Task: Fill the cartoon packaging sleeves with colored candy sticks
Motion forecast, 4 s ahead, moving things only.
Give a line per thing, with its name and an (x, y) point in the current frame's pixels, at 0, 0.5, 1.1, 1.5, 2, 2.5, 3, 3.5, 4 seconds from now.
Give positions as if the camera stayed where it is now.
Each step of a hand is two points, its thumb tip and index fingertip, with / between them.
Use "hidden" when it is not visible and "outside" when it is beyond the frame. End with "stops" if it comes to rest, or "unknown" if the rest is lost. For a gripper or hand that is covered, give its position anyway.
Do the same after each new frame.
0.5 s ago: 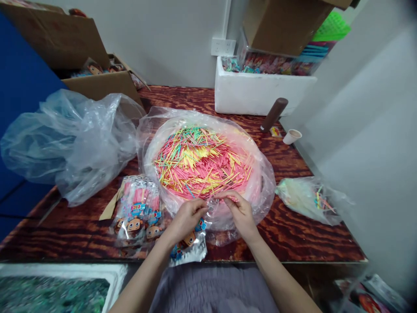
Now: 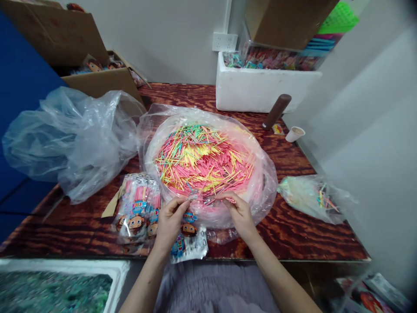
cartoon packaging sleeve: (190, 217) (200, 224) (200, 229) (197, 229) (192, 229) (199, 218) (200, 215) (199, 215) (196, 216)
bunch of pink candy sticks: (229, 201) (219, 187) (213, 191) (215, 197) (204, 207) (203, 203) (202, 205) (202, 208) (200, 208)
left hand: (189, 203)/(189, 206) (201, 210)/(205, 217) (201, 212)/(203, 221) (200, 213)/(204, 213) (196, 210)/(199, 207) (207, 210)/(208, 205) (206, 210)/(207, 203) (206, 213)/(207, 212) (206, 215)/(206, 211)
right hand: (224, 200)/(216, 198) (226, 177)/(221, 178) (218, 180)/(216, 180) (214, 190)/(215, 191) (201, 208)/(197, 200) (208, 200)/(206, 200) (221, 188)/(209, 187) (212, 185)/(196, 191) (203, 193)/(190, 197)

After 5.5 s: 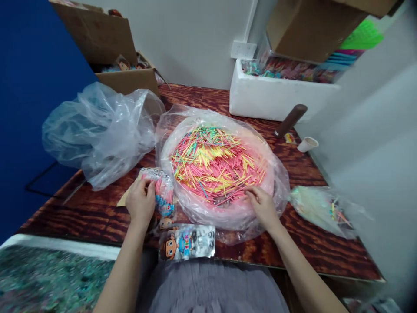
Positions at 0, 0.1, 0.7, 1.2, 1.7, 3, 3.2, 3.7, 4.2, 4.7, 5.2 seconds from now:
cartoon packaging sleeve: (188, 243) (188, 243) (188, 243) (188, 243) (188, 243) (196, 238) (195, 239) (198, 238) (200, 212) (204, 205) (205, 206)
bunch of pink candy sticks: hidden hidden hidden hidden (248, 182) (245, 209) (243, 208) stops
left hand: (153, 182)/(153, 183) (154, 180)/(152, 178) (152, 183)/(146, 177) (153, 193)/(152, 186) (187, 195)/(189, 187) (213, 231)/(215, 226) (203, 234)/(204, 220) (201, 227)/(200, 232) (194, 204)/(196, 205) (198, 193)/(200, 192) (200, 193)/(204, 187)
right hand: (248, 192)/(242, 192) (247, 197)/(242, 198) (246, 193)/(244, 193) (245, 191)/(240, 190) (241, 182)/(240, 187) (239, 207)/(233, 210) (238, 206)/(230, 208) stops

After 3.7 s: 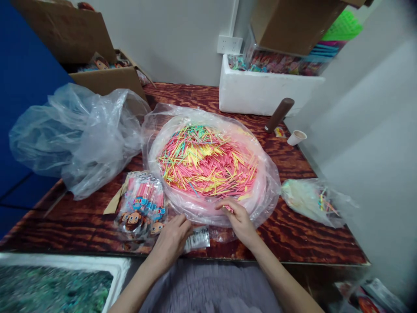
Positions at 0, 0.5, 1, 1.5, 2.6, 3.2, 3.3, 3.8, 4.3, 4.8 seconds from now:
cartoon packaging sleeve: (188, 241) (188, 215) (189, 208) (192, 208) (200, 216) (197, 212) (198, 212) (196, 210) (146, 200) (140, 200)
bunch of pink candy sticks: (229, 209) (230, 207) (230, 207) (230, 207) (216, 187) (201, 200) (200, 203) (195, 201) (141, 187) hidden
left hand: (192, 228)/(192, 234) (183, 206)/(186, 207) (186, 195)/(188, 194) (189, 194)/(193, 188) (200, 204)/(205, 205) (194, 199)/(199, 198) (195, 199)/(200, 198) (194, 204)/(198, 201) (146, 188)/(145, 182) (189, 204)/(186, 196)
right hand: (223, 207)/(215, 209) (223, 206)/(216, 207) (224, 206)/(217, 207) (224, 205)/(217, 207) (219, 175)/(216, 178) (210, 195)/(213, 184) (206, 199)/(209, 198) (204, 204)/(198, 207) (197, 190)/(196, 186) (201, 199)/(203, 199)

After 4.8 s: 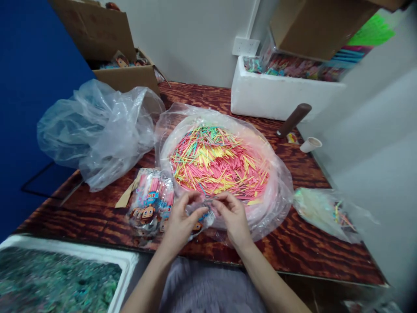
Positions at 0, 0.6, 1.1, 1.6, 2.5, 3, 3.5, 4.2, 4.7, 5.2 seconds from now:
cartoon packaging sleeve: (203, 216) (209, 228) (204, 221) (202, 226) (203, 225) (207, 225) (205, 223) (204, 224) (211, 223) (206, 226)
left hand: (202, 205)/(199, 196) (208, 214)/(210, 218) (203, 209)/(205, 211) (203, 208)/(205, 215) (205, 211)/(206, 211) (210, 208)/(210, 211) (208, 205)/(208, 206) (206, 206)/(208, 206) (212, 206)/(215, 210) (208, 209)/(212, 213)
right hand: (215, 201)/(216, 201) (223, 216)/(225, 222) (245, 201)/(242, 204) (246, 206)/(241, 206) (243, 193)/(240, 198) (243, 196)/(242, 202) (245, 202)/(240, 201) (245, 202)/(238, 200) (239, 203)/(231, 200) (231, 206)/(223, 204)

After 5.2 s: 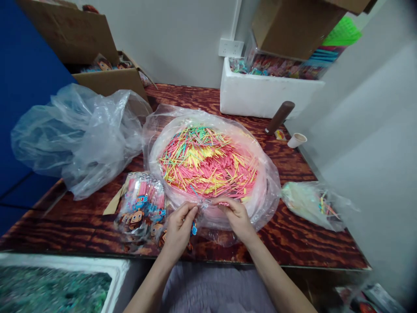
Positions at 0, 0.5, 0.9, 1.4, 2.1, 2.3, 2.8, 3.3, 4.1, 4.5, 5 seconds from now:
cartoon packaging sleeve: (195, 226) (199, 231) (201, 230) (203, 228) (201, 230) (201, 233) (197, 235) (201, 233) (196, 232) (191, 233) (191, 237)
bunch of pink candy sticks: (223, 204) (224, 212) (230, 192) (211, 204) (203, 220) (202, 224) (198, 224) (202, 224) (197, 225) (194, 225) (193, 226)
few loose candy sticks: hidden hidden hidden hidden hidden hidden (231, 182) (216, 200) (209, 204) (202, 203) (197, 202)
left hand: (197, 209)/(201, 212) (199, 214)/(203, 217) (201, 212)/(206, 215) (204, 213)/(208, 210) (200, 211)/(204, 207) (201, 214)/(205, 210) (197, 216)/(199, 211) (203, 215)/(205, 210) (198, 212)/(200, 213) (196, 211)/(197, 215) (193, 206)/(194, 212)
right hand: (219, 205)/(212, 203) (221, 212)/(212, 210) (230, 187)/(226, 186) (211, 205)/(206, 199) (232, 187)/(226, 187) (233, 189)/(228, 187) (233, 188)/(232, 191) (228, 199)/(221, 203) (212, 202)/(212, 211) (207, 200)/(210, 209) (204, 198)/(205, 207)

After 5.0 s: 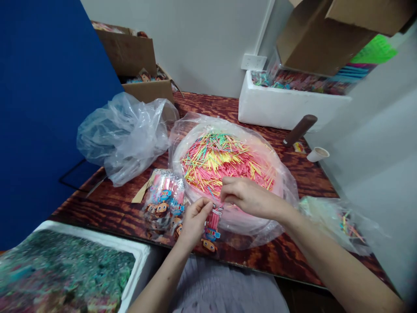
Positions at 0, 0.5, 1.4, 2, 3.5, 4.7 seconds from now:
cartoon packaging sleeve: (212, 230) (211, 227) (211, 223) (209, 219) (168, 190) (174, 195)
cartoon packaging sleeve: (182, 226) (182, 226) hidden hidden (207, 219) (212, 214)
bunch of pink candy sticks: (213, 221) (214, 218) (211, 214) (211, 210) (170, 183) (173, 184)
left hand: (215, 203)/(214, 209) (217, 200)/(215, 207) (209, 194)/(213, 197) (211, 201)/(213, 195) (165, 175)/(166, 176) (208, 204)/(211, 205)
right hand: (226, 197)/(226, 205) (226, 189)/(226, 197) (209, 207)/(208, 208) (215, 201)/(211, 198) (225, 213)/(218, 210) (226, 201)/(223, 194)

